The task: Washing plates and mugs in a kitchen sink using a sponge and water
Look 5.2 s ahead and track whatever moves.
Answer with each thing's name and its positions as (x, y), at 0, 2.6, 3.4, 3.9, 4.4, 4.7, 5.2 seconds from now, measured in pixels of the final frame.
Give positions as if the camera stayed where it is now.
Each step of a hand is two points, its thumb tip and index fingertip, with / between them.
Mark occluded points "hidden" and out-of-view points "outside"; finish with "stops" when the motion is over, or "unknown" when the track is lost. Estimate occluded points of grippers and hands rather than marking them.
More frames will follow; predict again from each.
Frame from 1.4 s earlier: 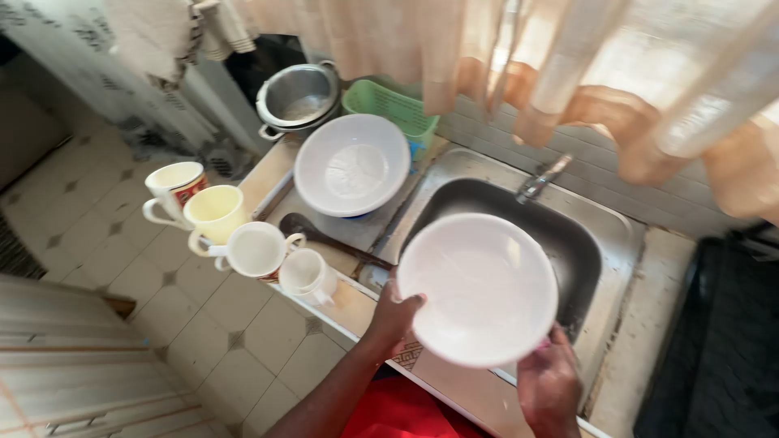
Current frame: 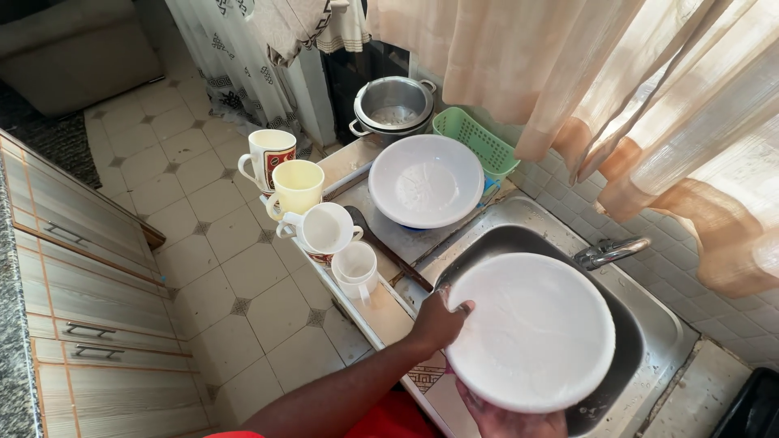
large white plastic bowl: (529, 331) (520, 321) (522, 333) (534, 345) (525, 313) (472, 245) (427, 173)
pink sponge: hidden hidden hidden hidden hidden (531, 359) (542, 372)
left hand: (470, 301)/(445, 287) (458, 308)/(435, 284) (465, 312)/(439, 289) (475, 313)/(453, 294) (455, 291)/(437, 280) (415, 267)/(405, 260) (414, 211)/(389, 201)

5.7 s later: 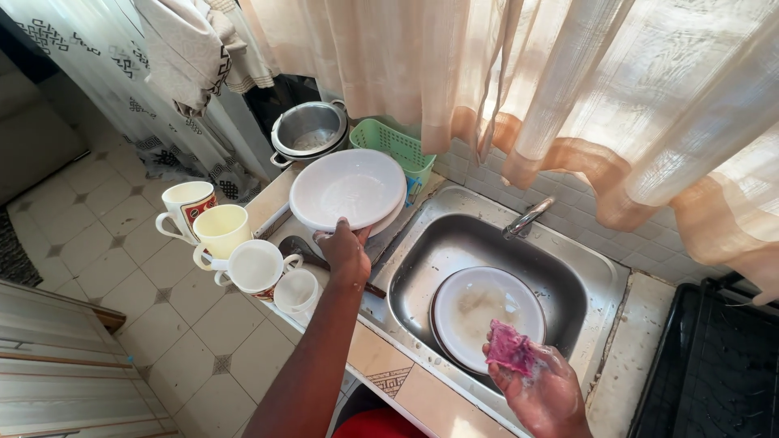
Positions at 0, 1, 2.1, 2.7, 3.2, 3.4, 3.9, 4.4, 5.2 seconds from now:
white plastic bowl: (487, 316) (487, 316) (487, 321) (487, 321) (493, 310) (491, 305) (489, 302) (500, 299) (504, 283)
pink sponge: (512, 349) (542, 343) hidden hidden (544, 330) (544, 319) (544, 312) (552, 311) (555, 302)
left hand: (342, 220)/(321, 223) (381, 255)/(384, 255) (452, 303)/(443, 285) (441, 303)/(435, 284) (447, 289)/(445, 278) (443, 284)/(443, 274) (441, 279)/(443, 273) (444, 282)/(451, 273) (448, 271)/(454, 262)
right hand: (533, 344)/(500, 327) (557, 333)/(536, 323) (533, 343)/(547, 335) (528, 340)/(548, 331) (543, 325)/(556, 324) (541, 318)/(552, 317) (537, 314)/(547, 311) (547, 308)/(557, 307) (553, 301)/(556, 298)

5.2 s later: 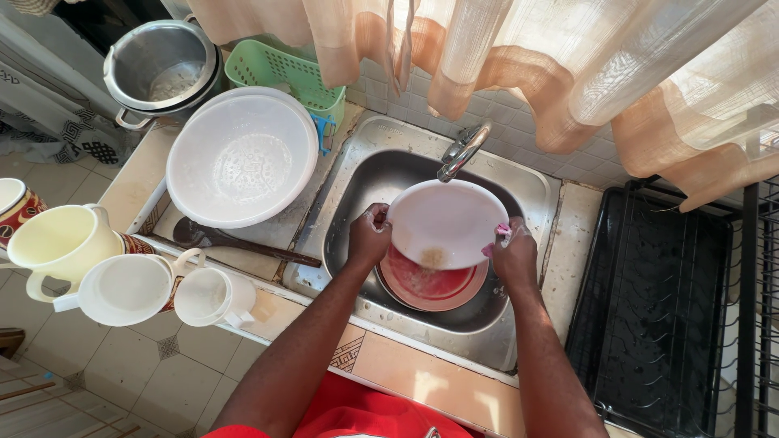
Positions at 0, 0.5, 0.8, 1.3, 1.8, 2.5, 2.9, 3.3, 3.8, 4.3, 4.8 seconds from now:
white plastic bowl: (447, 225) (449, 223) (453, 226) (453, 242) (444, 254) (450, 245) (461, 260) (453, 252) (445, 245) (459, 266) (459, 264)
pink sponge: (499, 236) (502, 246) (506, 249) (511, 273) (452, 252) (420, 268) (457, 223) (478, 249) (454, 274) (426, 238) (422, 222)
left hand: (386, 223)/(391, 211) (389, 219)/(395, 212) (391, 219)/(395, 211) (415, 247)/(407, 230) (414, 261)/(402, 248) (414, 271)/(396, 241) (413, 280)/(416, 250) (411, 272)/(409, 238) (408, 271)/(402, 237) (410, 279)/(412, 254) (408, 283)/(416, 255)
right hand: (497, 237)/(500, 232) (497, 243)/(507, 237) (501, 246)/(509, 246) (505, 253)/(508, 254) (458, 256)/(465, 233) (413, 275)/(413, 264) (451, 241)/(444, 227) (480, 264)/(468, 257) (463, 283)/(451, 275) (423, 241)/(417, 234) (424, 230)/(419, 220)

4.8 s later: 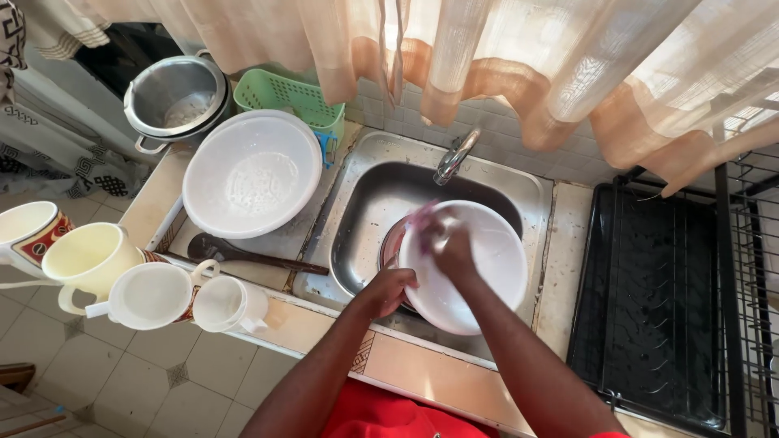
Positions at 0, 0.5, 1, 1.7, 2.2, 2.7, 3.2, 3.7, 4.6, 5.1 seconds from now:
white plastic bowl: (463, 266) (466, 266) (465, 262) (460, 260) (447, 247) (456, 264) (450, 258) (451, 258) (455, 254) (442, 235)
pink sponge: (425, 227) (424, 240) (416, 247) (436, 298) (451, 280) (467, 201) (482, 223) (476, 218) (465, 213) (451, 267)
left hand: (415, 287)/(420, 260) (417, 285)/(420, 259) (412, 264)/(420, 252) (420, 245)/(407, 236) (409, 272)/(402, 243) (415, 284)/(410, 255) (412, 278)/(404, 245) (412, 280)/(400, 237) (408, 278)/(400, 236) (404, 272)/(398, 237)
right hand: (427, 235)/(421, 226) (423, 241)/(416, 240) (415, 252)/(418, 239) (436, 302)/(432, 301) (462, 294)/(452, 291) (469, 214)/(465, 204) (477, 226)/(483, 212) (476, 218)/(480, 210) (458, 227)/(459, 213) (460, 296)/(447, 282)

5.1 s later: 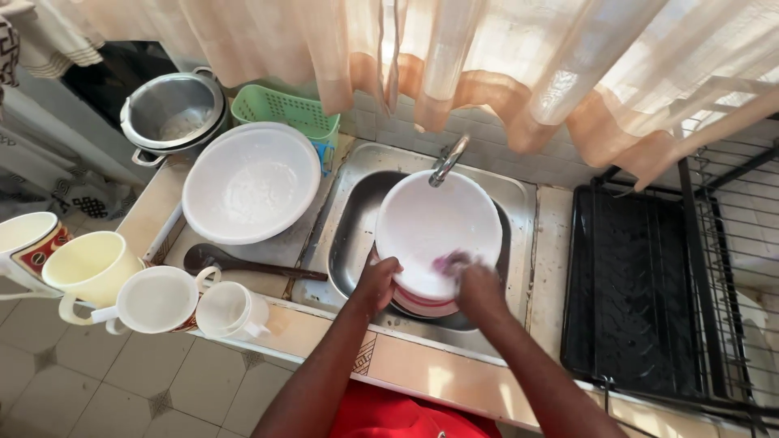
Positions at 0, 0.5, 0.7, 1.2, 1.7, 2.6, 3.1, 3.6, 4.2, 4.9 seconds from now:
white plastic bowl: (438, 235) (440, 240) (440, 243) (441, 244) (457, 261) (441, 249) (453, 256) (455, 262) (457, 256) (443, 246)
pink sponge: (448, 264) (419, 276) (463, 256) (419, 274) (427, 236) (414, 271) (466, 210) (430, 214) (398, 269) (473, 270)
left hand: (404, 272)/(396, 238) (408, 273)/(402, 244) (407, 273)/(401, 242) (406, 274)/(399, 246) (415, 284)/(405, 251) (412, 272)/(402, 242) (412, 274)/(403, 240) (415, 279)/(407, 254) (386, 236)/(414, 246) (407, 271)/(395, 253)
right hand: (459, 292)/(445, 279) (432, 293)/(416, 282) (469, 276)/(462, 263) (432, 290)/(418, 285) (428, 254)/(424, 247) (420, 282)/(410, 277) (470, 227)/(461, 207) (425, 228)/(428, 222) (402, 276)/(393, 272) (469, 283)/(471, 273)

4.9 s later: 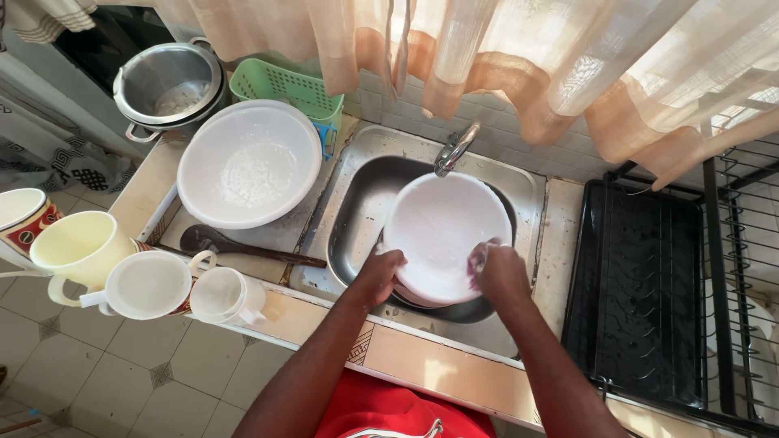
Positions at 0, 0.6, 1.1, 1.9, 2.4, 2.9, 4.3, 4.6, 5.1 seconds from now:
white plastic bowl: (447, 237) (452, 250) (448, 248) (459, 261) (452, 245) (453, 240) (454, 241) (454, 239) (457, 253)
pink sponge: (477, 263) (418, 249) (468, 257) (454, 207) (443, 286) (443, 239) (428, 284) (429, 284) (472, 220)
left hand: (408, 262)/(397, 241) (411, 271)/(406, 246) (411, 268)/(402, 230) (418, 275)/(419, 250) (412, 265)/(409, 244) (410, 267)/(407, 236) (414, 263)/(401, 244) (414, 254)/(403, 238) (415, 267)/(405, 249)
right hand: (472, 276)/(474, 266) (415, 260)/(414, 248) (474, 273)/(469, 268) (447, 225)/(452, 209) (448, 299)/(437, 284) (445, 263)/(437, 249) (435, 295)/(431, 286) (434, 297)/(433, 286) (471, 237)/(463, 220)

